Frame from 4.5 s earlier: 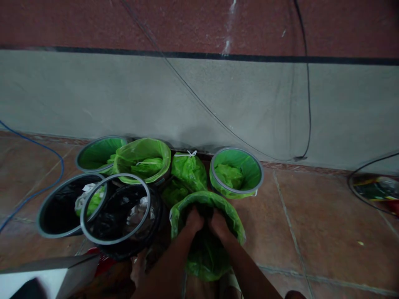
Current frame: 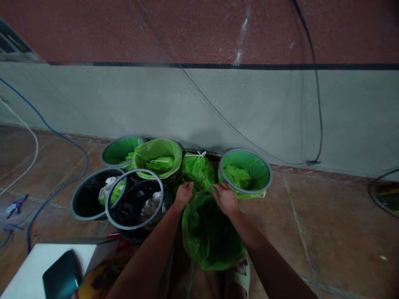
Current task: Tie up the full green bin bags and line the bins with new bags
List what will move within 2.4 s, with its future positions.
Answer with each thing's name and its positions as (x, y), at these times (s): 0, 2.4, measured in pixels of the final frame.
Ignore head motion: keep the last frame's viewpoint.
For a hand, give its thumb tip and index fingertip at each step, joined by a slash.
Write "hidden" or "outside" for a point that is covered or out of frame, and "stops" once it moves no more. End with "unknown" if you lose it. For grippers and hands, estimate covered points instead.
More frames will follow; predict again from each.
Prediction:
right hand: (215, 192)/(213, 187) (244, 228)/(249, 226)

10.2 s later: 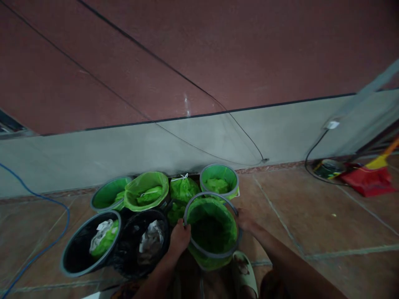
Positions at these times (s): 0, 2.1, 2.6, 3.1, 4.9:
bin lined with a green bag: (212, 230) (208, 233) (207, 232) (207, 231) (205, 224)
grey bin rim ring: (213, 225) hidden (150, 234) hidden hidden

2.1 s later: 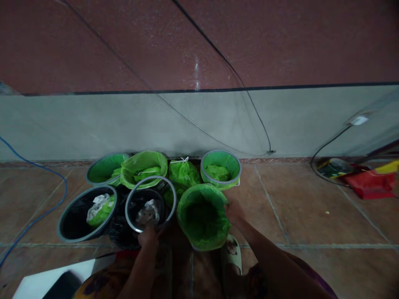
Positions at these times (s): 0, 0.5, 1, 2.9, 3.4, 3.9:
bin lined with a green bag: (203, 217) (203, 216) (204, 216) (201, 209) stops

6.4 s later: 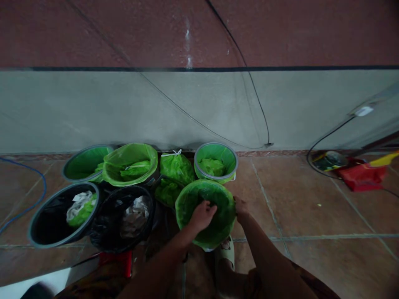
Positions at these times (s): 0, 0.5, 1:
left hand: (215, 208)/(213, 206) (220, 186)/(221, 190) (214, 188)/(215, 195)

